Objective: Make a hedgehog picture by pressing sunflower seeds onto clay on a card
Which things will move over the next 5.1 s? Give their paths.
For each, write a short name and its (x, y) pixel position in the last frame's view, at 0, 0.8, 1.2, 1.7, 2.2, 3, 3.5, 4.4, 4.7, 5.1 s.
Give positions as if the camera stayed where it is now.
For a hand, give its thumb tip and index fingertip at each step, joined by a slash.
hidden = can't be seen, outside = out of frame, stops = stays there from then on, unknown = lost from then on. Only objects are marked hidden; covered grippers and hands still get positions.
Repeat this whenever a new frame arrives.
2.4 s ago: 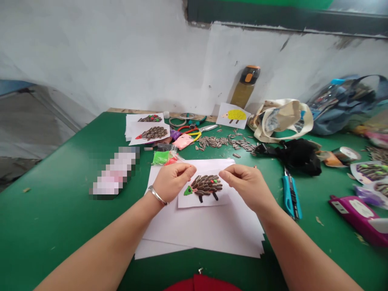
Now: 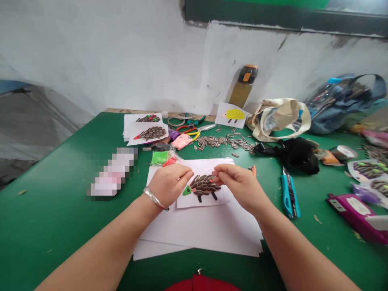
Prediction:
left hand: (192, 172)/(193, 177) (189, 170)/(190, 176) (185, 167)/(185, 174) (179, 162)/(178, 170) (178, 160)/(179, 164) (200, 194)/(196, 188) stops
right hand: (219, 172)/(214, 173) (217, 175)/(216, 181) (218, 175)/(212, 175) (218, 174)/(211, 176) (217, 175)/(215, 181) (213, 182)/(211, 187) (214, 184)/(212, 191) (217, 186)/(213, 195) (216, 189)/(209, 197) (219, 186)/(210, 197)

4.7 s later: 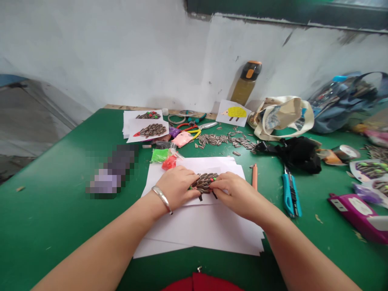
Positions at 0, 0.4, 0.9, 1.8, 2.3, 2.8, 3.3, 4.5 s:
left hand: (200, 192)/(196, 187) (200, 192)/(197, 186) (200, 192)/(196, 187) (206, 185)/(201, 184) (199, 179)/(200, 185) (194, 185)/(191, 190) (190, 181)/(190, 185) (197, 193)/(195, 199)
right hand: (217, 187)/(210, 196) (220, 185)/(211, 195) (219, 186)/(211, 196) (218, 185)/(210, 194) (219, 186)/(210, 195) (206, 192)/(201, 197) (204, 193)/(199, 195) (212, 194)/(209, 199)

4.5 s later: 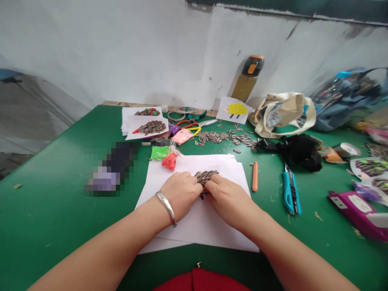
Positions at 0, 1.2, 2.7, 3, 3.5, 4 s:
smartphone: (113, 167) (113, 167) (113, 167) (113, 167) (118, 161) (123, 157)
left hand: (197, 191)/(195, 197) (197, 184)/(191, 186) (196, 185)/(195, 185) (198, 186)/(195, 187) (148, 153)/(145, 145) (131, 162)/(120, 146)
right hand: (212, 192)/(209, 196) (207, 189)/(202, 191) (206, 189)/(202, 194) (207, 187)/(207, 191) (214, 181)/(216, 188) (214, 182)/(214, 190)

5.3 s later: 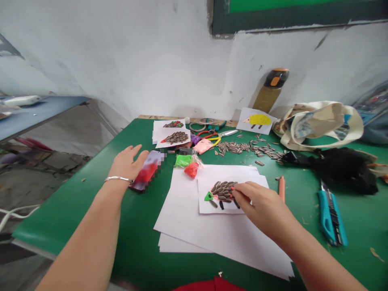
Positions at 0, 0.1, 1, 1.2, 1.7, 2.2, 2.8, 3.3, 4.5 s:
smartphone: (147, 171) (147, 171) (154, 172) stops
left hand: (146, 154)/(141, 149) (139, 157)/(138, 157) (147, 164)/(147, 171) (149, 166)/(151, 170) (157, 174)/(160, 176) (141, 170)/(144, 172) (151, 175)/(153, 173) (150, 172)/(150, 167) (168, 188)/(166, 174)

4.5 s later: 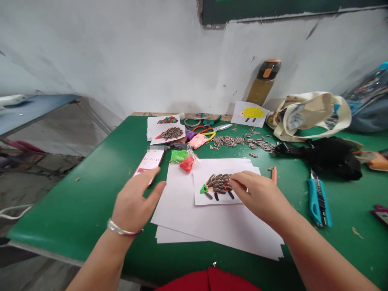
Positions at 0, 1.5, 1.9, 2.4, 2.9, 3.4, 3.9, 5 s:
left hand: (162, 183)/(159, 169) (202, 198)/(208, 189) (203, 199)/(208, 190) (203, 199)/(207, 189) (207, 204)/(210, 190) (207, 204)/(210, 188) stops
right hand: (232, 181)/(234, 190) (213, 198)/(212, 204) (220, 193)/(213, 197) (220, 188)/(216, 192) (221, 190)/(216, 194) (217, 191)/(215, 196) (216, 190)/(213, 196) (223, 187)/(220, 194)

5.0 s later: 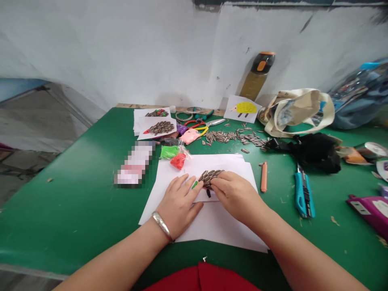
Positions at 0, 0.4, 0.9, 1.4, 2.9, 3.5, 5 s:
bag of green clay: (169, 152) (169, 152) (169, 152) (169, 152) (169, 152) (170, 150) (201, 162)
left hand: (200, 202)/(202, 183) (204, 203)/(202, 181) (204, 203)/(203, 181) (203, 203)/(202, 181) (199, 201)/(198, 179) (185, 164)/(184, 151) (209, 165)/(206, 147)
right hand: (216, 185)/(213, 191) (213, 185)/(210, 190) (211, 184)/(207, 186) (211, 183)/(210, 190) (234, 169)/(227, 173) (232, 171)/(227, 181) (222, 171)/(215, 174)

